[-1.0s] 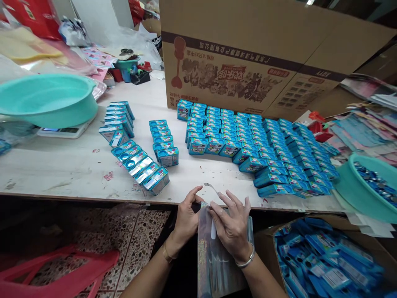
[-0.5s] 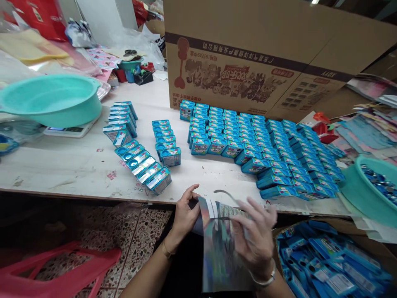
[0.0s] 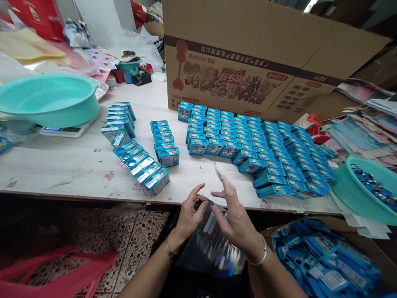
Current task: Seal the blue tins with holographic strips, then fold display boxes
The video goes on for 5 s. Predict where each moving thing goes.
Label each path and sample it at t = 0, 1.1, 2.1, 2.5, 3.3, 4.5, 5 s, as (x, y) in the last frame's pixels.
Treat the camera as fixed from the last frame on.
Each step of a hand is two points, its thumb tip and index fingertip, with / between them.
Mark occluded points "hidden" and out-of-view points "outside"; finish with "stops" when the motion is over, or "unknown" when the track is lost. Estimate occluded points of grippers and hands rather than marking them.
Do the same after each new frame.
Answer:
holographic sticker sheet: (212, 247) (224, 246) (184, 216) stops
holographic strip: hidden (204, 216) (118, 174) (122, 162) (125, 164) stops
holographic strip: (218, 171) (205, 171) (88, 131) (97, 135) (100, 108) (119, 157) (94, 157)
holographic strip: hidden (205, 184) hidden hidden hidden hidden (100, 149)
left hand: (206, 202)/(204, 185) (194, 203)/(198, 203) (118, 182)/(126, 194) (119, 168)/(125, 177) (110, 164)/(110, 161) (119, 158)/(127, 168) (66, 157)/(99, 150)
right hand: (217, 205)/(224, 178) (221, 205)/(218, 182) (131, 160)/(106, 127) (134, 150)/(107, 128) (132, 141)/(123, 109) (134, 149)/(123, 126) (103, 140)/(111, 142)

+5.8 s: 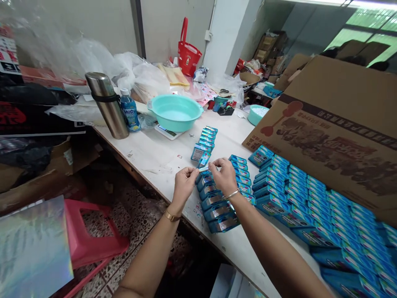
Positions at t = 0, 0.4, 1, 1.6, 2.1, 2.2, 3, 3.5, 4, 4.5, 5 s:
holographic sticker sheet: (234, 285) (234, 285) (234, 285) (234, 285) outside outside outside outside outside outside outside
blue tin: (224, 224) (224, 224) (224, 224) (213, 215) (182, 177) (181, 174) (185, 173) stops
blue tin: (218, 212) (218, 212) (218, 212) (212, 200) (185, 167) (185, 163) (189, 165) stops
blue tin: (213, 201) (213, 201) (213, 201) (210, 188) (190, 161) (190, 158) (193, 159) stops
blue tin: (210, 191) (210, 191) (210, 191) (208, 179) (193, 156) (194, 153) stops
blue tin: (207, 182) (207, 182) (207, 182) (207, 171) (197, 151) (199, 148) stops
blue tin: (204, 175) (204, 175) (204, 175) (206, 163) (200, 146) (203, 144) stops
left hand: (201, 169)/(198, 176) (201, 169)/(198, 177) (193, 172)/(188, 169) unknown
right hand: (211, 163)/(211, 169) (210, 166)/(210, 170) (221, 169)/(221, 159) (208, 218)/(210, 186) (179, 185)/(190, 160) (177, 181)/(189, 157) outside outside (271, 276)/(266, 269) (275, 286)/(268, 269) (285, 297)/(279, 284)

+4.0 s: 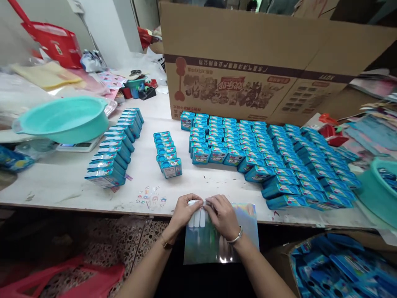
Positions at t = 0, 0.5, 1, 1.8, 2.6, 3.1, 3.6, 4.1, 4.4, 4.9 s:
holographic sticker sheet: (220, 234) (221, 239) (218, 240) (216, 241) (216, 241) (223, 239) (224, 236) (224, 234) (225, 233) (229, 226)
left hand: (203, 203)/(202, 204) (201, 203)/(202, 200) (201, 203)/(202, 200) (201, 202)/(201, 197) (201, 202)/(201, 197) (201, 202)/(202, 196) (200, 202)/(202, 195) (200, 202)/(202, 195) (200, 202)/(202, 196) (202, 208)/(205, 200)
right hand: (205, 205)/(203, 203) (209, 209)/(203, 203) (216, 211)/(210, 206) (221, 212)/(216, 205) (223, 208)/(219, 198) (219, 217)/(207, 205) (217, 223)/(208, 217) (216, 222)/(209, 219) (214, 219)/(210, 222) (238, 267)/(242, 274)

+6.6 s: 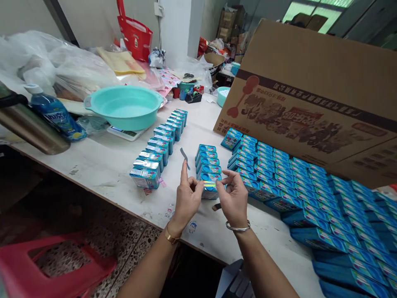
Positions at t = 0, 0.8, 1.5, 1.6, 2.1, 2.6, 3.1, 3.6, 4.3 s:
holographic strip: (184, 156) (174, 171) (187, 155) (185, 154) (182, 161) (203, 180) (204, 166) (205, 169) (206, 174)
holographic strip: (216, 207) (225, 194) (206, 177) (205, 177) (205, 178) stops
left hand: (202, 181)/(183, 161) (194, 188)/(177, 174) (198, 174)/(184, 156) (198, 174)/(185, 156) (198, 174)/(184, 163) (186, 169)/(202, 185) (199, 163)/(196, 170) (201, 166)/(196, 174) (201, 169)/(200, 173)
right hand: (218, 180)/(221, 173) (225, 179)/(227, 169) (214, 173)/(214, 158) (213, 173)/(212, 158) (215, 175)/(211, 159) (209, 175)/(207, 168) (208, 161)/(212, 167) (208, 164)/(211, 168) (213, 167)/(217, 165)

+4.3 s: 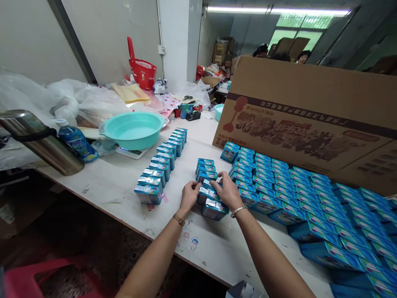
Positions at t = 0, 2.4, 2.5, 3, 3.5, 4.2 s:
holographic sticker sheet: (245, 291) outside outside outside outside outside
left hand: (201, 183)/(201, 187) (192, 162)/(203, 169) (186, 172)/(191, 170) outside (252, 267)/(253, 263) (251, 270)/(255, 267)
right hand: (212, 181)/(216, 178) outside outside outside (271, 277)/(261, 257) (271, 295)/(259, 278)

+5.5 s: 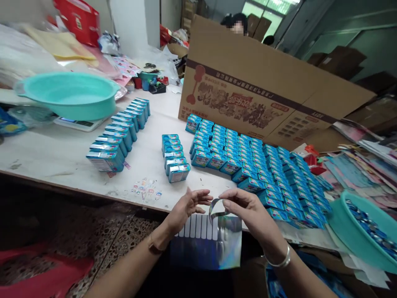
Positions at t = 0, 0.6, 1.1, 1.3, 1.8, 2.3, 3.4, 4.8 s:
holographic sticker sheet: (208, 240) (208, 240) (208, 240) (208, 240) (208, 240) (208, 240) hidden (200, 250)
holographic strip: (216, 207) (177, 189) (162, 158) (165, 144) (169, 150) stops
holographic strip: hidden (145, 161) (137, 148) (136, 126) (148, 138) (151, 139) (166, 143) (173, 143)
left hand: (192, 189)/(209, 193) (141, 168)/(154, 173) (154, 157)/(142, 148) (158, 144)/(144, 131) (164, 148)/(153, 141) (145, 139)/(155, 144) (162, 142)/(160, 150) (214, 226)/(221, 218)
right hand: (222, 202)/(219, 202) (175, 170)/(175, 158) (161, 149)/(162, 142) (169, 140)/(168, 132) (173, 147)/(170, 140) (179, 136)/(179, 130) (169, 140)/(172, 143) (221, 232)/(220, 222)

